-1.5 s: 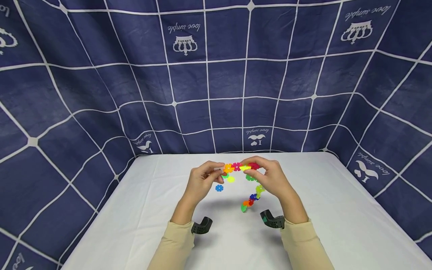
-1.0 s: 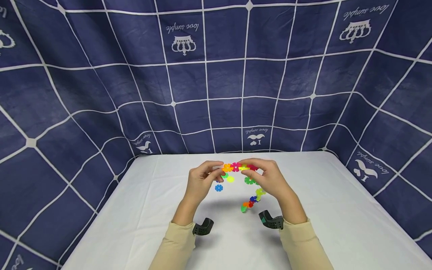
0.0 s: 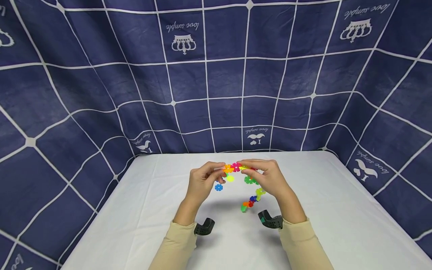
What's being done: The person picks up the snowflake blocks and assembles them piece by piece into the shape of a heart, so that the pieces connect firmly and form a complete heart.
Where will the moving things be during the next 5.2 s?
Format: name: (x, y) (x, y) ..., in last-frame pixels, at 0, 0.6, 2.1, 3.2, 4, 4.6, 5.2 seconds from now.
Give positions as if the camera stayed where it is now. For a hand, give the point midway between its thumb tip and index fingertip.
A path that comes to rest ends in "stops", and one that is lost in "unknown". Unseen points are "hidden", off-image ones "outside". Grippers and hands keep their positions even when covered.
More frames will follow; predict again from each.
light blue snowflake block: (219, 187) (219, 187) (219, 187) (220, 192) (220, 189) (219, 177) (213, 165)
left hand: (223, 171) (223, 172) (216, 185) (219, 194) (219, 193) (219, 180) (215, 167)

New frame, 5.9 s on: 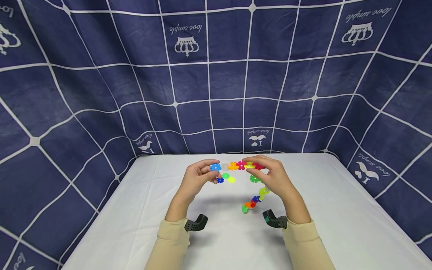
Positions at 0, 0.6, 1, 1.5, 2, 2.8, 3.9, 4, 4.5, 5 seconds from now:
white snowflake block: (225, 167) (226, 168) (226, 168) (230, 171) (232, 173) (231, 173) (231, 171) (232, 171) (230, 170) (229, 168)
light blue snowflake block: (215, 167) (216, 169) (216, 170) (220, 172) (222, 174) (222, 174) (223, 172) (223, 172) (222, 171) (221, 169)
left hand: (216, 169) (218, 170) (217, 172) (222, 174) (225, 176) (225, 176) (225, 173) (226, 174) (224, 172) (223, 171)

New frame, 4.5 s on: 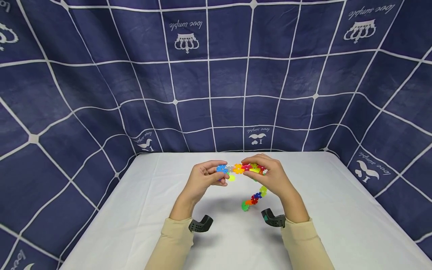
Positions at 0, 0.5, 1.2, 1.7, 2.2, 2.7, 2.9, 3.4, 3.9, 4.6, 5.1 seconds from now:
dark blue snowflake block: (221, 178) (221, 178) (221, 178) (221, 178) (221, 178) (221, 178) (221, 178) (220, 179) (218, 178) (217, 165) (217, 163)
left hand: (224, 171) (223, 169) (218, 169) (218, 174) (218, 178) (218, 179) (218, 180) (216, 182) (214, 179) (215, 163) (216, 162)
right hand: (241, 170) (243, 169) (246, 167) (247, 166) stops

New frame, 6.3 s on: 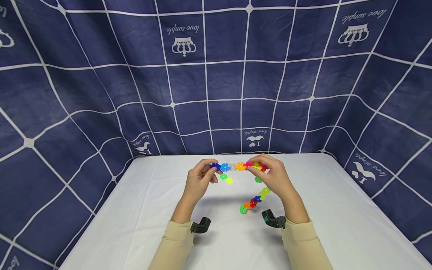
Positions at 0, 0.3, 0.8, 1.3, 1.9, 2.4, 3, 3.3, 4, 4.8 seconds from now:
dark blue snowflake block: (215, 167) (217, 167) (219, 169) (219, 168) (221, 166) stops
left hand: (215, 167) (217, 168) (219, 171) (219, 170) (216, 167) (219, 175) (221, 176) (221, 178) (222, 181) (218, 182)

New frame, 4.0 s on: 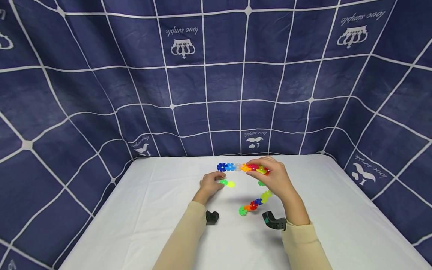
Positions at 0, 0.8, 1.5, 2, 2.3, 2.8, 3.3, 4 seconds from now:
white snowflake block: (238, 167) (238, 167) (240, 166) (240, 166) (240, 168) (244, 170) (248, 175) hidden
light blue snowflake block: (230, 167) (231, 167) (232, 166) (233, 166) (233, 168) (237, 170) (241, 175) (240, 173)
dark blue snowflake block: (222, 167) (222, 167) (224, 166) (225, 166) (225, 168) (229, 170) (234, 173) (233, 172)
green snowflake block: (223, 181) (218, 180) (214, 166) (214, 166) (217, 168) (221, 169) (226, 171) (224, 172)
left hand: (222, 183) (217, 184) (216, 167) (215, 167) (218, 169) (222, 170) (226, 172) (226, 174)
right hand: (246, 171) (246, 171) (248, 170) (249, 170) (248, 172) (244, 173) (238, 178) (236, 175)

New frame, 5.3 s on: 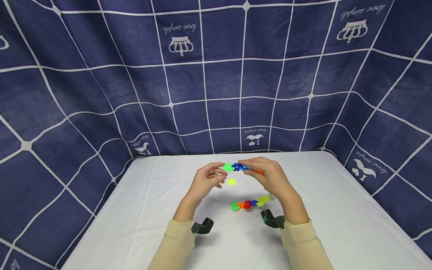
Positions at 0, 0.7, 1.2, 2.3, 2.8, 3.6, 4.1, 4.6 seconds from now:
yellow snowflake block: (232, 182) (232, 182) (232, 182) (231, 185) (228, 173) (222, 168) stops
left hand: (224, 172) (228, 183) (229, 182) (230, 189) (226, 176) (221, 167) (223, 169) (224, 171)

